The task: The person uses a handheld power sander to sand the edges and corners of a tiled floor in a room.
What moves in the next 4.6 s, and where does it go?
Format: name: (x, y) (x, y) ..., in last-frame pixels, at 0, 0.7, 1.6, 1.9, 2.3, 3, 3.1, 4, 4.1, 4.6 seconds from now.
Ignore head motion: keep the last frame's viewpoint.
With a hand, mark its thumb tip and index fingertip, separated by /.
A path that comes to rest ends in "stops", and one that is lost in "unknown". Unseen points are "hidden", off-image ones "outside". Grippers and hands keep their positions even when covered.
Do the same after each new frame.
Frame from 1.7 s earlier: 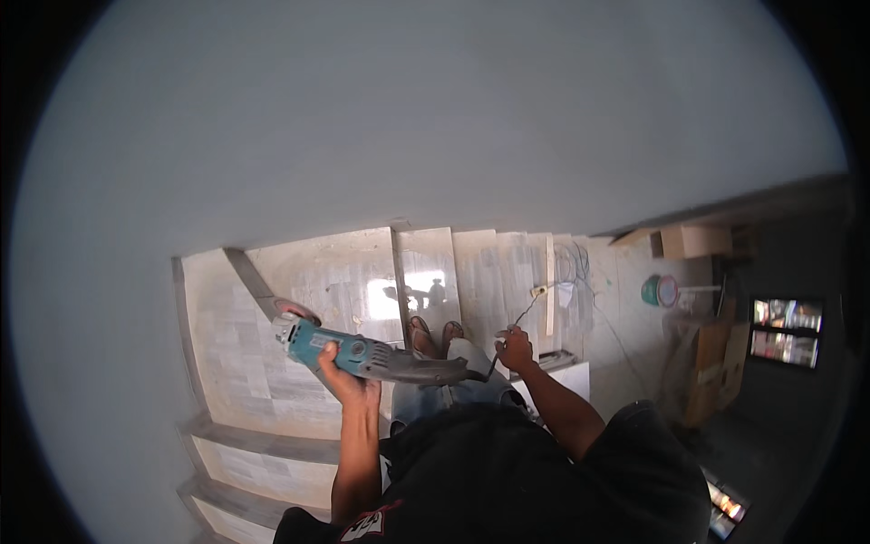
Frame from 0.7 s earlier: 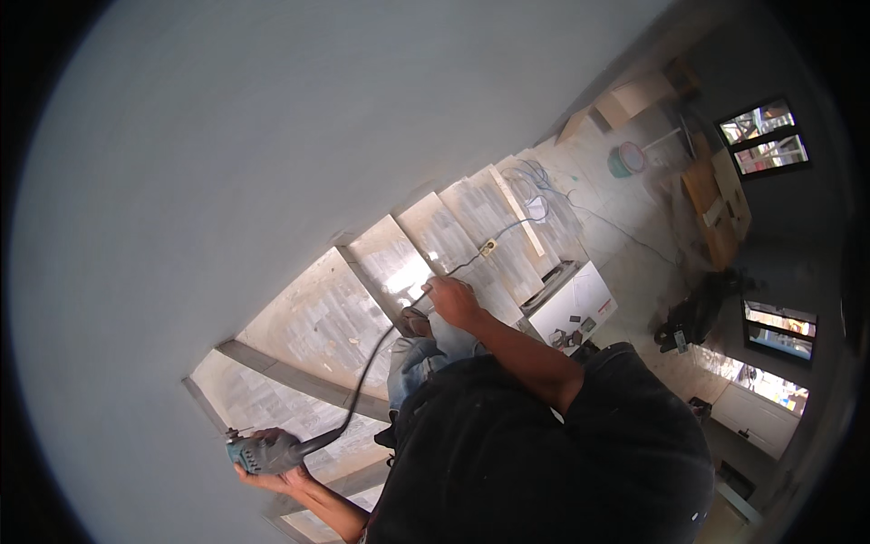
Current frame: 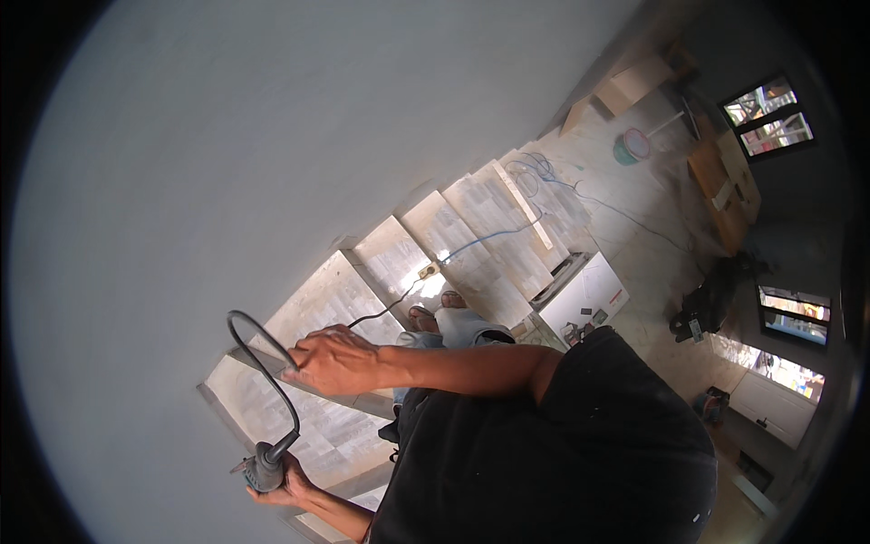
teal and grey power sander: (265, 468) (273, 463) (269, 452) (289, 456) (283, 460) (292, 413) (288, 409) (309, 321) (311, 317) (329, 293)
black power cord: (292, 362) (378, 327) (336, 336) stops
left hand: (246, 487)/(246, 458) (253, 481)/(254, 457) (246, 468)/(245, 445) (270, 467)/(277, 450) (271, 464)/(277, 454) (281, 419)/(287, 410) (274, 417)/(282, 407) (302, 325)/(308, 318) (305, 321)/(310, 314) (325, 295)/(330, 289)
right hand: (292, 378)/(302, 362) (394, 329)/(392, 318) (426, 276)/(420, 262) (388, 274)/(388, 254) (300, 394)/(276, 361) (331, 423)/(305, 395) (328, 419)/(307, 393) (340, 320)/(331, 309) (340, 314)/(332, 303) (355, 289)/(350, 281)

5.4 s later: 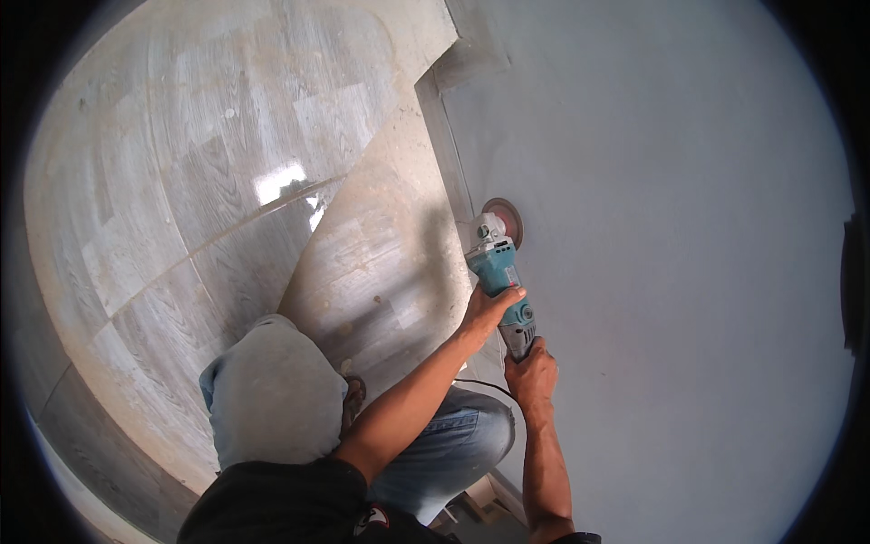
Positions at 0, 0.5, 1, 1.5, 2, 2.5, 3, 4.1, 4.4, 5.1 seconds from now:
teal and grey power sander: (504, 284) (522, 286) (529, 285) (531, 282) (534, 282) (531, 278) (535, 279) (540, 276) (541, 276) (547, 273)
left hand: (519, 290)/(509, 281) (538, 296)/(532, 286) (543, 294)/(540, 283) (547, 292)/(544, 281) (550, 291)/(545, 280) (548, 286)/(545, 280) (552, 287)/(547, 277) (556, 282)/(553, 276) (560, 285)/(552, 274) (566, 286)/(558, 274)
right hand: (511, 357)/(530, 351) (529, 367)/(548, 363) (531, 369)/(552, 368) (535, 368)/(555, 366) (540, 371)/(557, 365) (536, 368)/(553, 363) (539, 368)/(556, 362) (543, 367)/(560, 363) stops

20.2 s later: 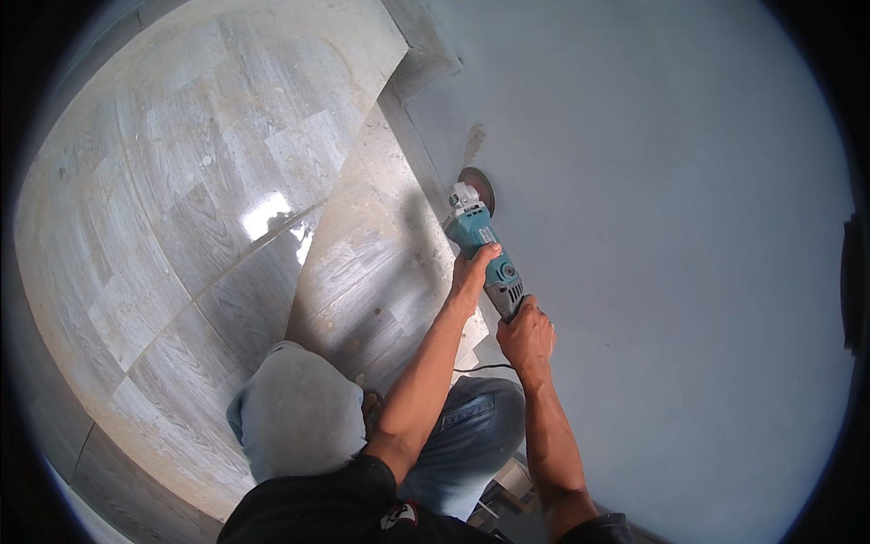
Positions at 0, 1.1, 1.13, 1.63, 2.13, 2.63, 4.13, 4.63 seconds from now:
teal and grey power sander: (484, 248) (484, 260) (483, 258) (480, 260) (479, 262) (477, 257) (476, 257) (471, 270)
left hand: (494, 247)/(492, 247) (493, 259)/(491, 259) (492, 258)/(491, 258) (488, 259)/(490, 260) (484, 261)/(485, 262) (484, 258)/(482, 258) (484, 258)/(483, 259) (479, 271)/(481, 272)

